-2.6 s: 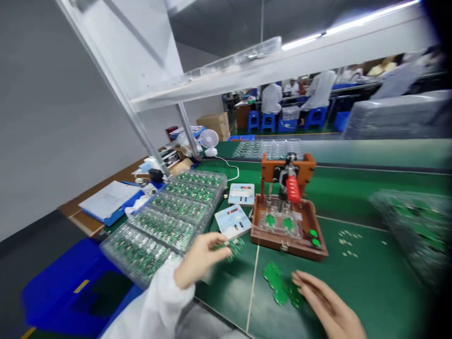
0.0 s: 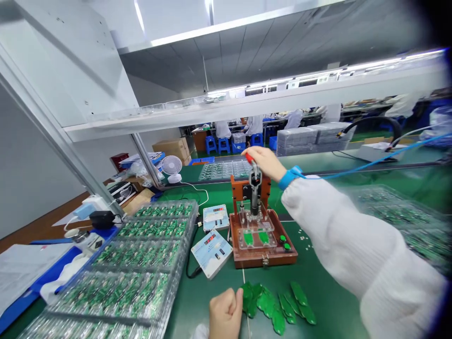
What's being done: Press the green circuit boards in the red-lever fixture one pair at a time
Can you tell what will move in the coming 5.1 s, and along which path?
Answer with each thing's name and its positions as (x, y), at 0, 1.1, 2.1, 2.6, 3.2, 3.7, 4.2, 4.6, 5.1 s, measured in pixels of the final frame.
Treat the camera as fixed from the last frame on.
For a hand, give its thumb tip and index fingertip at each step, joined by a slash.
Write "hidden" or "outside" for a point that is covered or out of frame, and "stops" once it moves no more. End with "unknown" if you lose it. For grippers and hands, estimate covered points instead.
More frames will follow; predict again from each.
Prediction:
green oval circuit board: (249, 238) (252, 272) hidden hidden hidden hidden hidden hidden hidden
green oval circuit board: (264, 237) (274, 270) outside outside hidden hidden hidden hidden hidden
green oval circuit board: hidden hidden hidden hidden (304, 297) (301, 293) (268, 238) stops
green oval circuit board: hidden hidden hidden hidden (248, 290) (248, 290) (247, 287) (247, 265) (250, 237)
left hand: (237, 289)/(226, 316) (251, 263)/(240, 249) unknown
right hand: (247, 145)/(242, 152) (272, 262)/(273, 258) outside/(449, 281) (432, 257)/outside (303, 299)/(296, 289) (299, 299)/(293, 287) (264, 241)/(264, 237) stops

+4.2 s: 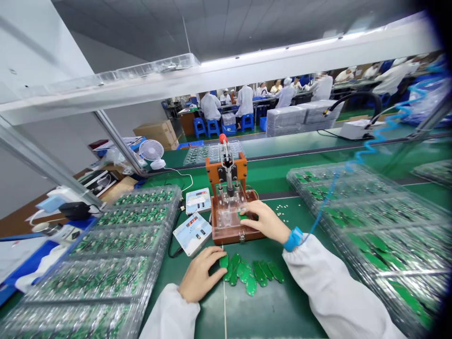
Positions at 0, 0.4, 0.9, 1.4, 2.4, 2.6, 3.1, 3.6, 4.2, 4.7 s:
red-handled fixture lever: (222, 138) (222, 138) (222, 138) (222, 138) (231, 184) stops
green oval circuit board: (224, 261) (222, 243) (227, 217) stops
left hand: (223, 268)/(226, 256) (222, 248)/(223, 239) (227, 221)/(228, 217) (228, 233)/(230, 225) (249, 263)/(255, 254) (249, 260)/(251, 258) (227, 240)/(222, 252) (202, 230)/(203, 206) (202, 239)/(203, 207) (197, 239)/(197, 207)
right hand: (241, 221)/(241, 216) (241, 223)/(240, 218) (243, 223)/(239, 218) (256, 204)/(251, 197) (234, 190)/(221, 179) (232, 201)/(223, 189) (233, 203)/(227, 189) stops

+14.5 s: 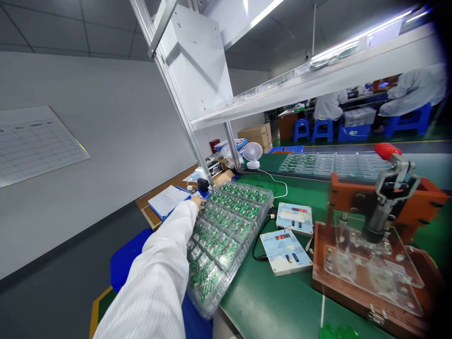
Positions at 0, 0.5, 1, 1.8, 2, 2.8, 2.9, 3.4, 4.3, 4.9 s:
handful of green circuit boards: hidden (201, 203) (284, 298) outside outside hidden hidden hidden hidden hidden
green oval circuit board: hidden hidden hidden hidden hidden outside outside (402, 289) (395, 287) (394, 283)

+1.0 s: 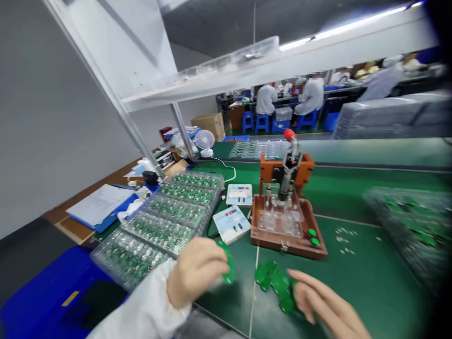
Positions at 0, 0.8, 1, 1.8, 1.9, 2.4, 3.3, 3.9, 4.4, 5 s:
red-handled fixture lever: (289, 135) (289, 135) (289, 135) (289, 135) (289, 135) (289, 135) (289, 135) (288, 133) (294, 171) (291, 182)
handful of green circuit boards: (226, 262) (285, 277) (287, 282) hidden hidden hidden hidden hidden hidden hidden
green oval circuit board: hidden hidden hidden (333, 266) (330, 259) (294, 226) (291, 227) stops
left hand: (219, 259)/(226, 265) (286, 288)/(274, 274) (288, 296)/(285, 272) (268, 216)/(270, 210) (267, 216)/(270, 210) (267, 215)/(269, 209) (270, 218)/(270, 213) (297, 286)/(311, 280) (302, 291)/(308, 280) (285, 267)/(279, 272)
right hand: (300, 287)/(284, 273) (288, 276)/(284, 264) (294, 278)/(290, 267) (327, 260)/(320, 254) (322, 251)/(319, 248) (286, 217)/(286, 215) (288, 216)/(286, 217) (297, 118)/(289, 128) (300, 177)/(283, 155) (290, 206)/(286, 191)

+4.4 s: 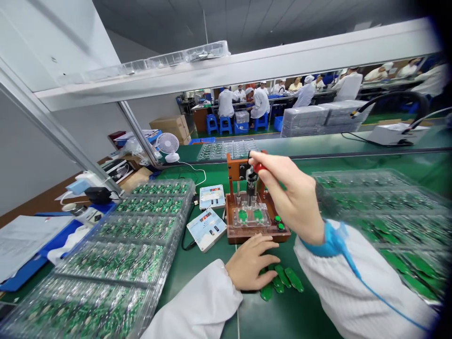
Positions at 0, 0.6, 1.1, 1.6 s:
red-handled fixture lever: (257, 168) (254, 178) stops
left hand: (277, 275)/(280, 262) (261, 258)/(256, 265) (215, 230)/(216, 202) (215, 234)/(216, 202)
right hand: (263, 173)/(246, 154) (258, 201)/(253, 187) (259, 201)/(255, 187) (259, 200)/(256, 186)

